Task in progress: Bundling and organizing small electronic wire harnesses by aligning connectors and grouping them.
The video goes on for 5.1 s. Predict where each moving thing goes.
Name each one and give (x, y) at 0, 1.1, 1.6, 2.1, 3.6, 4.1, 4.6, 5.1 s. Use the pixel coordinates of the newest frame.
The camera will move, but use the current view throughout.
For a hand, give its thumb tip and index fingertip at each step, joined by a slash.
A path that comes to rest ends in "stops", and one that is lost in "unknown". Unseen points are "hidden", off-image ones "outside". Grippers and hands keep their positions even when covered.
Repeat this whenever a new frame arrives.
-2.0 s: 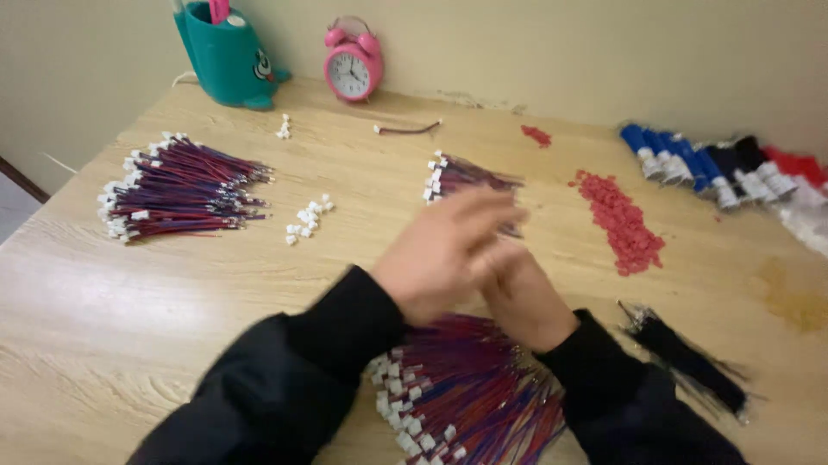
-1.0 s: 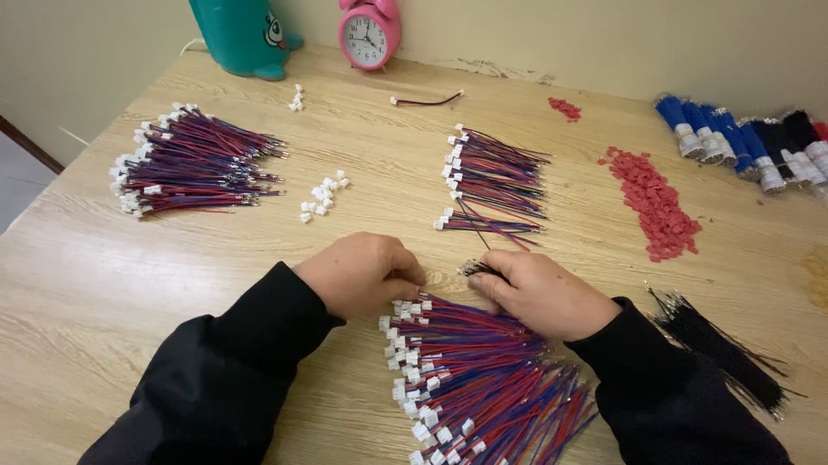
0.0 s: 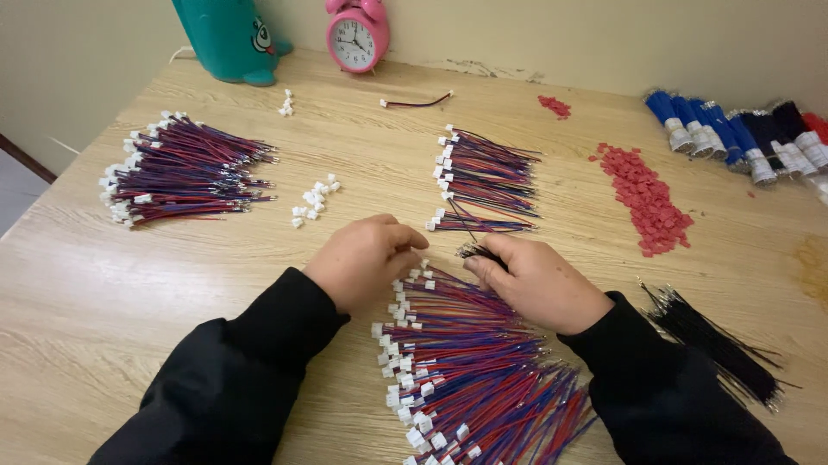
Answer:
bunch of black wires: (481, 253) (501, 218) (502, 216) (502, 220) (571, 170) (487, 226) (485, 231) (481, 235)
red-blue wire harness with white connector: (459, 280) (497, 232) (494, 234) (493, 235) (478, 228) (464, 221) hidden hidden
red-blue wire harness with white connector: hidden (473, 290) (473, 290) (473, 290) (473, 290) (478, 294) (480, 285) (487, 271)
left hand: (417, 258)/(423, 248) (469, 227)/(471, 221) (459, 223)/(466, 216) (455, 227)/(463, 207) (444, 209)/(450, 194) (430, 282)/(442, 266) (437, 260)/(444, 254) (454, 245)/(456, 239)
right hand: (472, 258)/(480, 276) (480, 223)/(487, 238) (481, 222)/(480, 223) (476, 229)/(481, 227) (552, 177)/(550, 183) (478, 235)/(485, 238) (471, 238)/(469, 248) (464, 241)/(467, 252)

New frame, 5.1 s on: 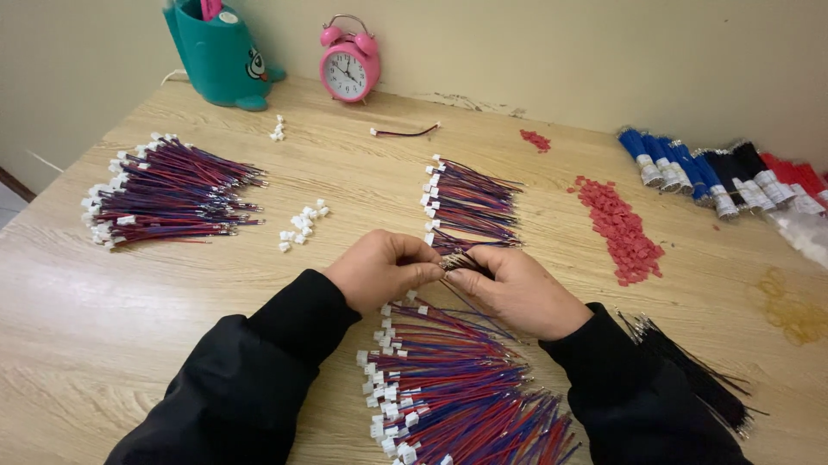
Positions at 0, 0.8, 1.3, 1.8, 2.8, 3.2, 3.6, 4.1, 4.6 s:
bunch of black wires: (466, 264) (480, 252) (479, 252) (476, 257) (500, 216) (472, 247) (467, 255) (481, 248) (481, 248)
red-blue wire harness with white connector: (471, 300) (468, 275) (471, 270) (475, 273) (458, 253) (458, 253) hidden hidden hidden
red-blue wire harness with white connector: hidden (459, 308) (459, 308) (459, 308) (453, 312) (464, 312) (473, 295) (467, 270) (471, 270)
left hand: (439, 273)/(441, 267) (431, 257)/(436, 233) (438, 259)/(444, 236) (441, 262)/(447, 238) (415, 301)/(419, 282) (427, 287)/(430, 279) (442, 265)/(444, 259) (433, 256)/(439, 244) (435, 256)/(440, 246)
right hand: (449, 270)/(452, 280) (458, 258)/(457, 260) (460, 259)/(459, 264) (457, 261)/(459, 263) (491, 219)/(486, 232) (466, 252)/(463, 265) (453, 261)/(457, 275) (468, 259)/(464, 256) (468, 259)/(466, 262)

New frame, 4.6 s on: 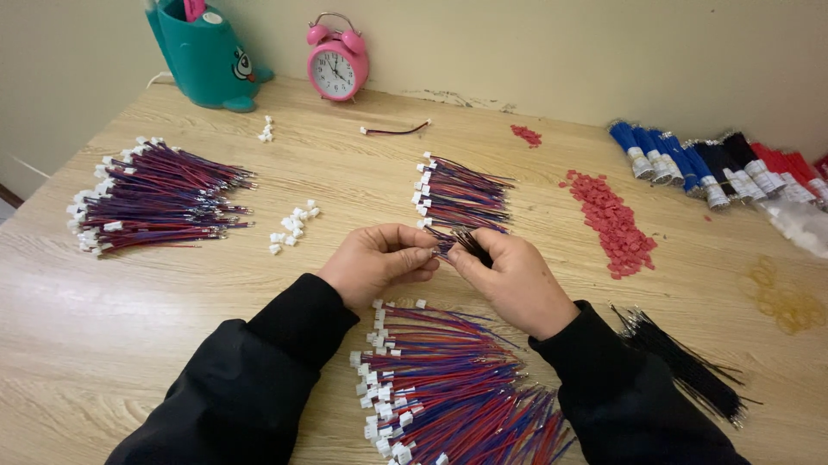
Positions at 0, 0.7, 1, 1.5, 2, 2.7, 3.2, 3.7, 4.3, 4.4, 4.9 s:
bunch of black wires: (474, 245) (468, 252) (499, 220) (495, 212) (464, 251) (474, 248) (476, 250) (467, 252) (460, 229) (452, 242) (457, 249)
red-blue wire harness with white connector: (463, 320) (463, 320) (463, 320) (466, 323) (469, 287) (461, 266) (465, 267) (466, 270) (438, 269) stops
left hand: (428, 255)/(433, 244) (434, 262)/(438, 249) (428, 250)/(431, 237) (428, 312)/(430, 299) (431, 261)/(433, 254) (428, 253)/(434, 243) (429, 257)/(434, 246) (435, 261)/(440, 249) (377, 311)/(387, 294) (374, 311)/(387, 298) (394, 295)/(404, 283)
right hand: (461, 257)/(459, 259) (455, 257)/(456, 259) (484, 216)/(478, 226) (487, 218)/(478, 225) (446, 258)/(444, 263) (461, 257)/(457, 254) (453, 256)/(453, 252) (447, 254)/(442, 253) (457, 239)/(451, 246) (448, 248)/(442, 254) (453, 254)/(450, 264)

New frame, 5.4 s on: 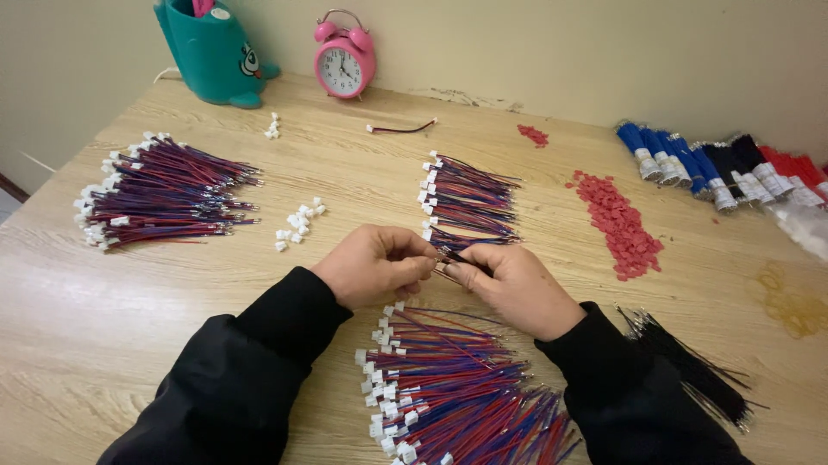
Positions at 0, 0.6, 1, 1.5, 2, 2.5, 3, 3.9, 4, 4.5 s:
bunch of black wires: (463, 261) (476, 251) (476, 251) (477, 254) (471, 256) (468, 254) (474, 229) (451, 261) (452, 262) (458, 256)
red-blue wire harness with white connector: (467, 285) (466, 273) (467, 269) (468, 272) (467, 268) (468, 270) (452, 277) hidden hidden hidden
red-blue wire harness with white connector: hidden (448, 311) (448, 311) (448, 311) (448, 311) (448, 311) (448, 311) (460, 302) (464, 302) (467, 302)
left hand: (428, 271)/(435, 264) (429, 260)/(437, 253) (432, 263)/(437, 250) (433, 269)/(439, 255) (435, 261)/(441, 246) (440, 264)/(444, 250) (411, 294)/(418, 274) (425, 277)/(427, 263) (429, 271)/(431, 261) (431, 268)/(432, 263)
right hand: (454, 267)/(452, 278) (452, 258)/(449, 255) (453, 258)/(447, 255) (453, 255)/(448, 256) (455, 259)/(450, 264) (456, 260)/(450, 261) (464, 235)/(457, 244) (448, 270)/(443, 279) (446, 275)/(444, 282) (447, 269)/(443, 268)

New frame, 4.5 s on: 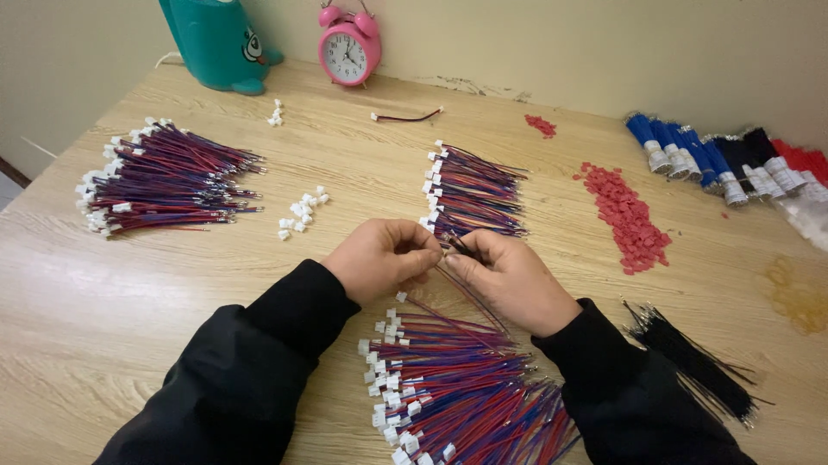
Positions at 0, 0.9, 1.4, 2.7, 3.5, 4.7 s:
bunch of black wires: (463, 247) (476, 245) (473, 252) (515, 211) (461, 241) (479, 245)
red-blue wire harness with white connector: (472, 293) (473, 267) (474, 267) (469, 257) hidden hidden
red-blue wire harness with white connector: (446, 322) (446, 322) (446, 322) (446, 322) (457, 284) (466, 260)
left hand: (436, 259)/(437, 253) (435, 252)/(443, 245) (440, 249)/(445, 242) (429, 236)/(434, 224) (422, 267)/(429, 257) (435, 250)/(439, 227)
right hand: (452, 260)/(448, 258) (458, 255)/(456, 252) (460, 260)/(460, 257) (492, 208)/(486, 210) (454, 248)/(451, 261) (458, 254)/(456, 249)

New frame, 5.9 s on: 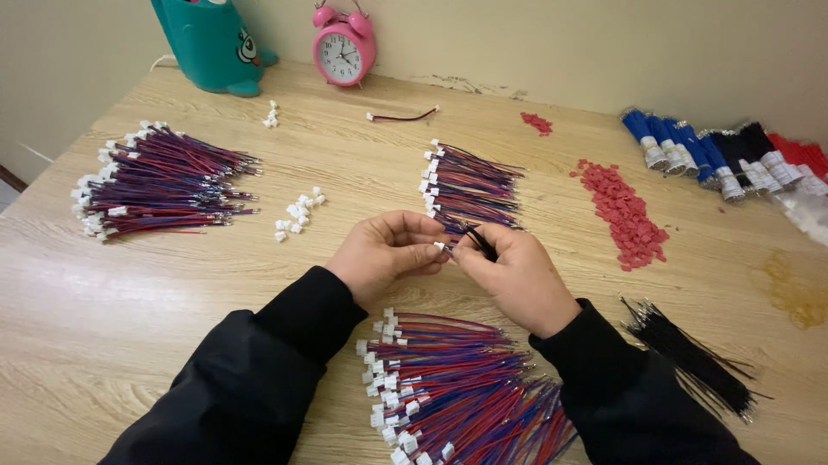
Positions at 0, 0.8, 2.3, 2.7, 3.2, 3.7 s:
bunch of black wires: (481, 243) (476, 243) (479, 241) (479, 240) (475, 243) (507, 205)
left hand: (438, 253)/(439, 230) (439, 248)/(441, 228) (436, 244)/(437, 225) (434, 244)/(435, 227) (443, 252)/(444, 233) (421, 244)/(427, 205)
right hand: (462, 255)/(456, 253) (458, 256)/(453, 254) (459, 252)/(458, 252) (457, 253)/(460, 253) (458, 251)/(457, 251) (486, 202)/(468, 214)

